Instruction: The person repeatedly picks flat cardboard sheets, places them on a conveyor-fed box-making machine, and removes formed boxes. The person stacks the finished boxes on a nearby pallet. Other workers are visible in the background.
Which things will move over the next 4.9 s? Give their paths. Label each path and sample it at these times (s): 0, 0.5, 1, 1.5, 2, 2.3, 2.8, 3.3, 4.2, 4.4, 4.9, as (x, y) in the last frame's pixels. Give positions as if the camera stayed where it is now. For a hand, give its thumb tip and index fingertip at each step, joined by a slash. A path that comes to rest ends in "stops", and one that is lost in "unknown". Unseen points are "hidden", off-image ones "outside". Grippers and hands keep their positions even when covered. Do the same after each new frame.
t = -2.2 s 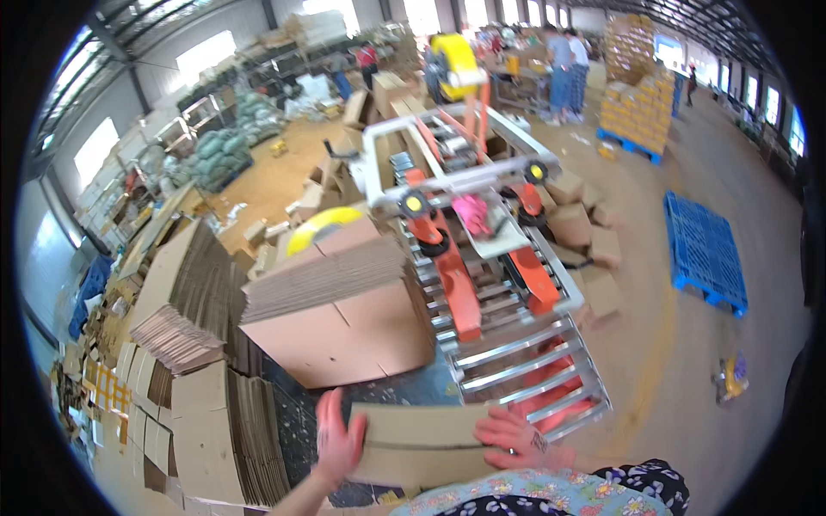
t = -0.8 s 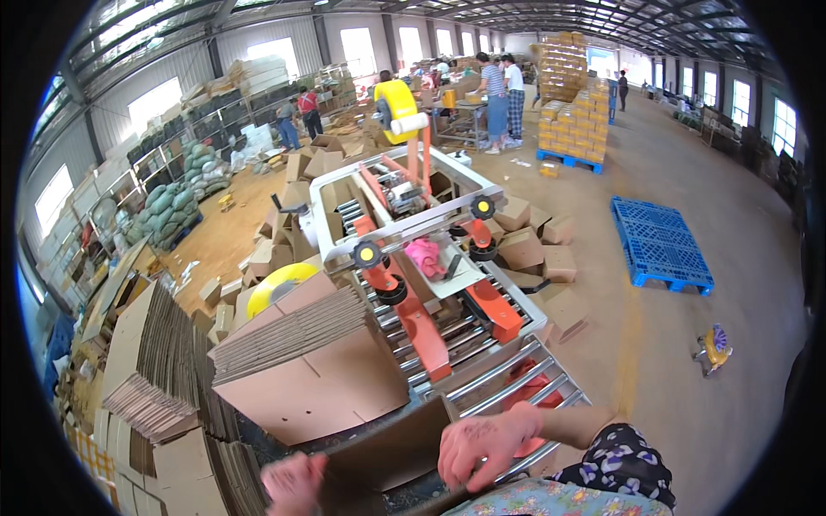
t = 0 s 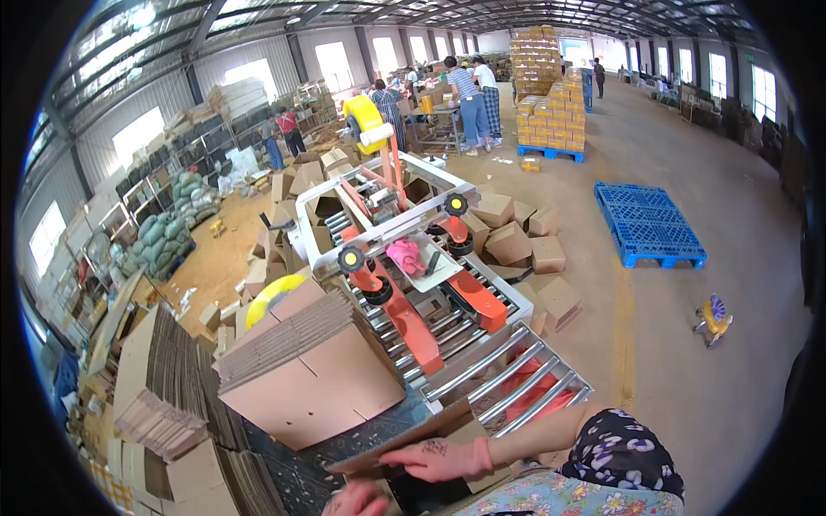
brown cardboard box: (416, 471) (421, 470) (494, 343) (447, 301) hidden hidden hidden hidden hidden hidden hidden
brown cardboard box: (316, 391) (316, 391) (316, 391) (311, 383) (380, 450) (414, 443) (460, 423) (458, 310) hidden hidden hidden
brown cardboard box: hidden hidden hidden hidden (315, 384) (315, 384) (315, 384) (315, 384) (402, 457) (405, 459) (455, 423)
left hand: (391, 514)/(391, 499) (362, 461)/(341, 447) (491, 297)/(486, 281) (312, 399)/(302, 387) (327, 459)/(313, 455) (377, 495)/(382, 472) (415, 392)/(412, 384) (444, 357)/(439, 344) (388, 472)/(377, 476) (395, 514)/(397, 489) (414, 392)/(404, 377)
right hand: (408, 469)/(379, 459) (487, 463)/(472, 441) (531, 364)/(530, 352) (307, 382)/(290, 354) (447, 470)/(451, 458) (394, 493)/(388, 482) (531, 419)/(521, 407) (473, 325)/(474, 312) (439, 496)/(451, 483) (411, 492)/(409, 484) (525, 423)/(516, 409)

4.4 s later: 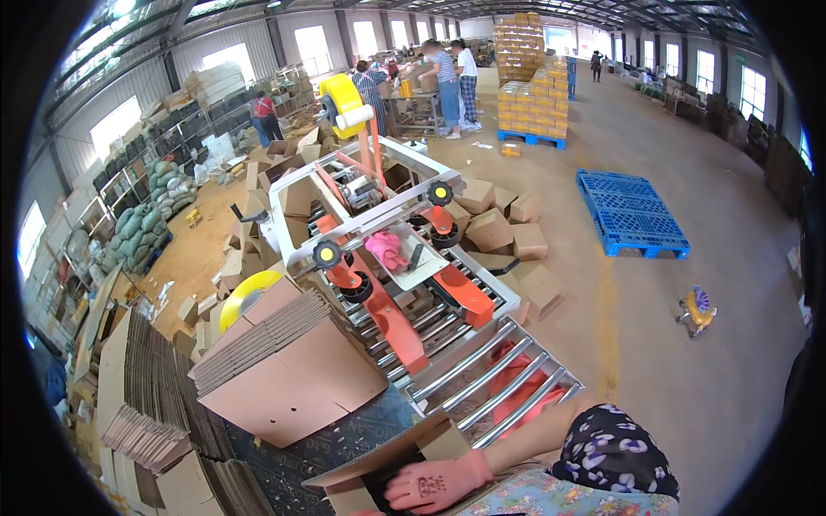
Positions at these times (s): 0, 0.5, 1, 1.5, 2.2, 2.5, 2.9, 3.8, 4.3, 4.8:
brown cardboard box: (394, 477) (442, 435) (441, 311) (401, 290) hidden hidden hidden hidden hidden hidden
brown cardboard box: (294, 384) (294, 384) (294, 384) (293, 411) (397, 466) (406, 473) (505, 360) (400, 290) hidden hidden
brown cardboard box: hidden hidden hidden hidden (295, 383) (295, 383) (295, 383) (296, 407) (382, 475) (434, 447)
left hand: outside/(390, 511) (397, 405)/(384, 386) (433, 342)/(424, 325) (240, 422)/(227, 410) outside/(382, 505) (345, 475)/(328, 458) (472, 306)/(467, 296) (240, 412)/(221, 404) outside/(366, 499) (376, 419)/(371, 409)
right hand: (405, 511)/(402, 503) (517, 431)/(508, 417) (445, 333)/(444, 317) (285, 434)/(278, 422) (403, 512)/(391, 503) (467, 464)/(457, 448) (554, 384)/(553, 371) (312, 435)/(314, 429) outside/(394, 509) (500, 447)/(490, 429)

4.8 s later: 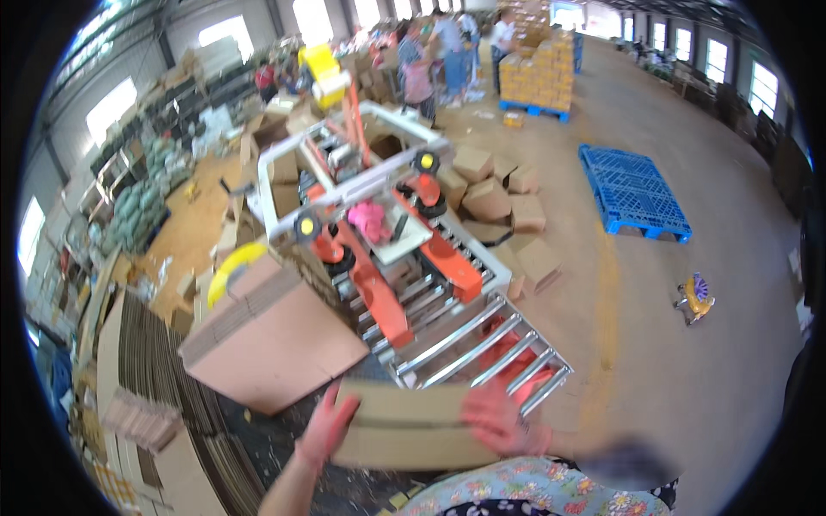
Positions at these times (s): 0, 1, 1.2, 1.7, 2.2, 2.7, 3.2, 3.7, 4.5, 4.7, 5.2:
brown cardboard box: (413, 426) (387, 266) hidden hidden hidden hidden hidden hidden hidden hidden hidden
brown cardboard box: (277, 351) (272, 370) (287, 398) (364, 466) (434, 403) (432, 280) (380, 263) hidden hidden hidden hidden
brown cardboard box: hidden hidden (278, 348) (278, 348) (278, 348) (278, 348) (273, 370) (368, 449) (490, 361) (436, 291) (399, 262)
left hand: (359, 393)/(357, 382) (250, 375)/(236, 359) (236, 380)/(222, 380) (355, 492)/(344, 463) (402, 367)/(397, 355) (432, 324)/(428, 307) (248, 375)/(230, 358) (348, 472)/(341, 467) (448, 314)/(440, 302) (465, 294)/(462, 274) (252, 361)/(229, 349)
right hand: (483, 431)/(474, 410) (275, 379)/(263, 363) (335, 421)/(336, 414) (382, 487)/(372, 477) (518, 414)/(512, 397) (455, 306)/(455, 292) (273, 380)/(262, 364) (406, 488)/(419, 478) (540, 393)/(542, 375) (483, 320)/(484, 303) (273, 348)/(254, 323)

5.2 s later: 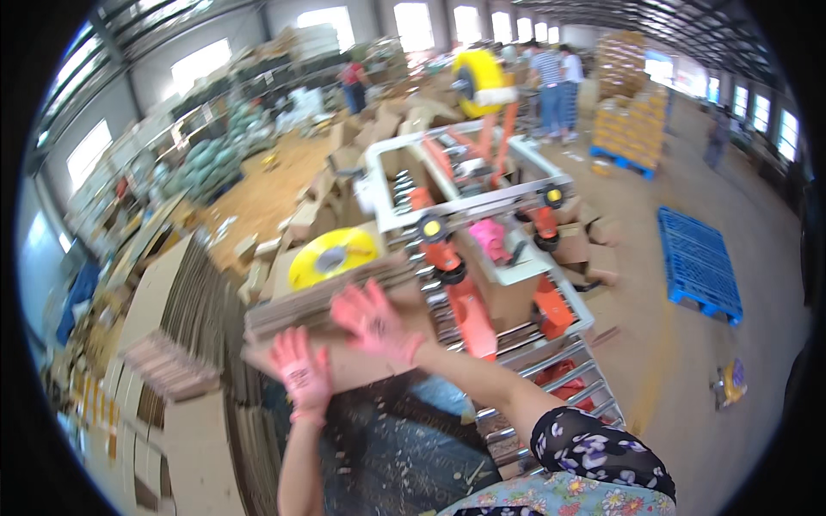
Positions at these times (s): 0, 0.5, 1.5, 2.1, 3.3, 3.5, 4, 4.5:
brown cardboard box: (338, 348) (419, 451) (554, 404) (545, 335) hidden hidden hidden hidden
brown cardboard box: hidden (345, 333) (345, 333) (345, 333) (337, 387) (410, 450) (417, 460) (564, 389)
left hand: (322, 349)/(301, 331) (354, 450)/(340, 447) (540, 355)/(530, 342) (475, 365)/(474, 356) (280, 345)/(274, 346) (374, 451)/(362, 453) (394, 476)/(382, 442) (554, 329)/(550, 318)
right hand: (349, 341)/(336, 312) (515, 498)/(523, 481) (613, 433)/(613, 420) (581, 366)/(583, 351) (382, 408)/(389, 399) (489, 501)/(498, 484) (466, 434)/(462, 405) (615, 420)/(617, 405)

